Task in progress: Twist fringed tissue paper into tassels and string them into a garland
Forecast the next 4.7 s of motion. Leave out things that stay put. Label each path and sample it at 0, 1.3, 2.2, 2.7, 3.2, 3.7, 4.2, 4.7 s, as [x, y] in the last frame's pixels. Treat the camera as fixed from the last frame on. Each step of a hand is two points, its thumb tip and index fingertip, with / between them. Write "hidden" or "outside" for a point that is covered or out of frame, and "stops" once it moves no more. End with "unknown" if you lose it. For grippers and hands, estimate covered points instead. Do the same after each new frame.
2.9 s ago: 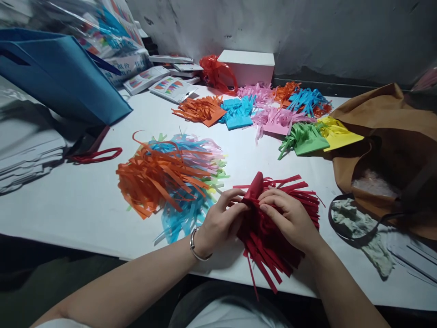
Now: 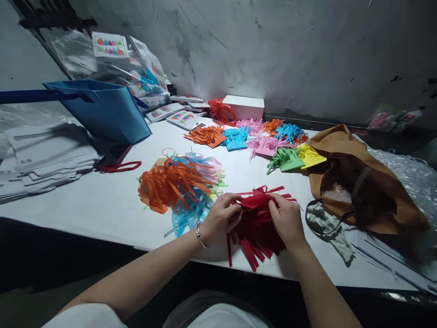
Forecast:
dark red folded stack of fringed tissue: [257, 221] [176, 141] stops
red fringed tissue sheet: hidden [268, 211] [276, 235] [283, 233] [268, 235] [281, 217] [249, 231] [256, 237]
left hand: [239, 211]/[242, 211] [185, 116]/[182, 113] [279, 224]/[283, 228] [289, 234]/[290, 213] unknown
right hand: [273, 200]/[266, 194] [272, 198]/[261, 203] [310, 233]/[301, 216] [316, 230]/[305, 213] [317, 228]/[307, 209] [329, 229]/[315, 206] [264, 250]/[263, 232] [263, 254]/[262, 244]

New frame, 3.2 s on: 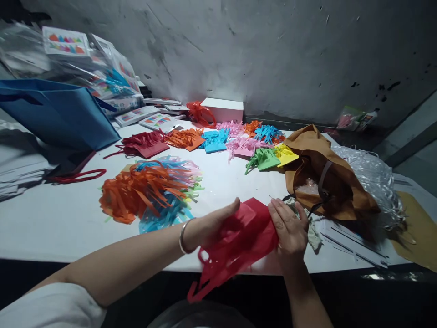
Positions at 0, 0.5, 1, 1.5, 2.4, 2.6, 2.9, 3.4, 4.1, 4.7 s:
red fringed tissue sheet: [242, 235] [255, 216] [227, 234] [234, 239] [229, 238] [232, 238] [230, 242] [233, 237] [233, 243] [230, 240]
right hand: [281, 222]/[270, 204] [293, 222]/[280, 201] [238, 251]/[238, 233] [235, 255]/[234, 245] [236, 230]/[230, 227] [235, 231]/[230, 232] [237, 235]/[231, 236] [238, 226]/[238, 225] [241, 234]/[238, 238] [229, 232]/[226, 237]

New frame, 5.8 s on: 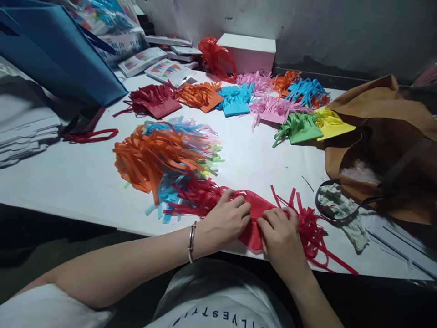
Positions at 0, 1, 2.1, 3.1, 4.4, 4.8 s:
red fringed tissue sheet: [254, 220] [432, 260] [343, 255] [334, 260] [311, 272] [306, 272]
red fringed tissue sheet: [251, 235] hidden [251, 194] stops
right hand: [263, 223]/[255, 224] outside [355, 245]/[338, 247] [345, 241]/[337, 243] [320, 264]/[313, 274] [314, 263]/[305, 269]

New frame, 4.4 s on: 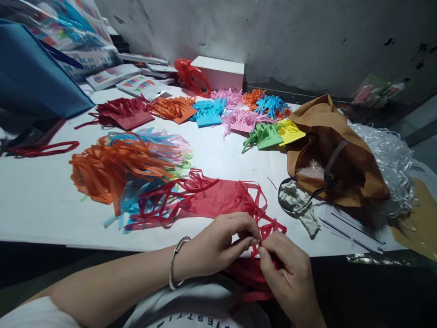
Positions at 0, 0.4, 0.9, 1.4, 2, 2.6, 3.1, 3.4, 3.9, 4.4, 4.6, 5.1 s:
left hand: [257, 240]/[260, 245] [251, 236]/[253, 246] [255, 239]/[256, 243] [256, 237]/[257, 243] [254, 238]/[256, 243] [255, 238]/[258, 243] [253, 239]/[256, 244] [253, 239]/[256, 244] [252, 240]/[256, 244] [253, 239]/[256, 243] [250, 241]/[254, 246] [247, 241]/[252, 244]
right hand: [265, 247]/[259, 258] [262, 249]/[254, 255] [263, 248]/[256, 255] [261, 246]/[255, 254] [261, 246]/[255, 252] [264, 246]/[257, 247] [263, 246]/[255, 250] [263, 246]/[258, 247] [263, 246]/[258, 246] [267, 245]/[264, 249] [265, 246]/[261, 248] [261, 247]/[255, 247]

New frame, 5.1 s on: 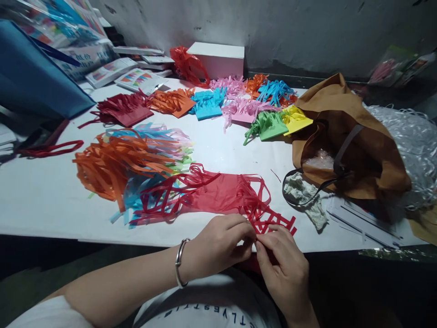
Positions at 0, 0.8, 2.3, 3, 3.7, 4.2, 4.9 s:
red fringed tissue sheet: [255, 248] [143, 145] [140, 161] stops
red fringed tissue sheet: [215, 192] [215, 192] [224, 213] [226, 209] [228, 216] stops
left hand: [248, 237]/[254, 241] [14, 117]/outside [209, 230]/[220, 228] [215, 205]/[213, 203] [211, 207]/[206, 213] [216, 217]/[217, 217] [212, 208]/[211, 211]
right hand: [263, 244]/[257, 244] [254, 236]/[253, 222] [240, 232]/[226, 223] [231, 218]/[225, 213] [244, 212]/[246, 220] [225, 219]/[222, 218] [235, 216]/[230, 215]

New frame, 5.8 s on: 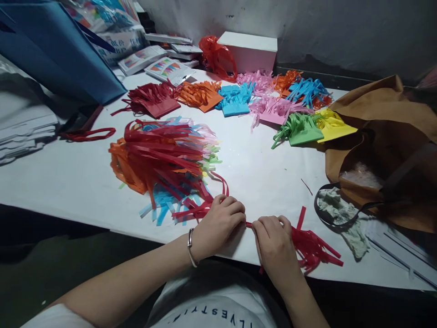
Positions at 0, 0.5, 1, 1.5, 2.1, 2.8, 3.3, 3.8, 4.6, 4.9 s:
red fringed tissue sheet: [249, 225] [257, 225] [257, 221] [267, 276] [318, 270] [318, 230] [312, 231] [312, 232] [334, 278] [304, 299]
left hand: [245, 220]/[245, 225] [245, 215]/[243, 219] [253, 223]/[248, 227] [294, 263]/[281, 262] [323, 242]/[326, 254] [349, 165]/[346, 167] [341, 168]/[339, 162] unknown
right hand: [260, 229]/[253, 229] [272, 223]/[270, 229] [262, 228]/[257, 230] [293, 261]/[288, 252] [321, 255]/[321, 235] [339, 229]/[326, 222] [335, 229]/[320, 225] [336, 228]/[319, 225] [357, 268]/[343, 264] [317, 272]/[304, 285]

